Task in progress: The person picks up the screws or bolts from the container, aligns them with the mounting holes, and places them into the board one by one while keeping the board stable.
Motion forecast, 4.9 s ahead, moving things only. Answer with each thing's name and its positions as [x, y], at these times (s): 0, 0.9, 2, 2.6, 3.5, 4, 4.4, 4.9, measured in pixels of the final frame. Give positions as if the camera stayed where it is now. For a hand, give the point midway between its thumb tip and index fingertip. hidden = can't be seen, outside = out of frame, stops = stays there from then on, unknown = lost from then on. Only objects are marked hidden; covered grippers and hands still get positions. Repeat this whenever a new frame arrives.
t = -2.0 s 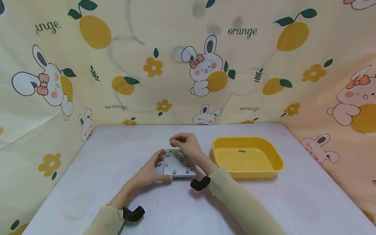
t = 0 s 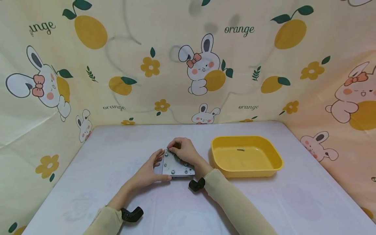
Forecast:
small metal screw: [240, 150] [240, 150] [240, 150] [240, 150] [240, 151] [240, 141] [214, 138] [182, 139]
right hand: [172, 149] [173, 148] [246, 142] [247, 149] [246, 150] [242, 140] [217, 134] [188, 134]

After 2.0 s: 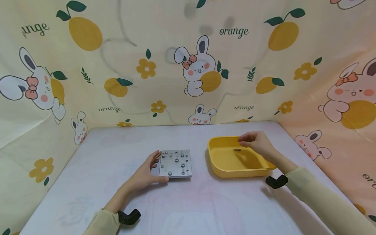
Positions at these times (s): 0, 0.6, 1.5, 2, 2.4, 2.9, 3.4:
small metal screw: [237, 150] [237, 150] [236, 151] [236, 141] [210, 139] [179, 140] [177, 144]
right hand: [242, 142] [244, 149] [242, 150] [238, 140] [214, 135] [185, 135] [181, 139]

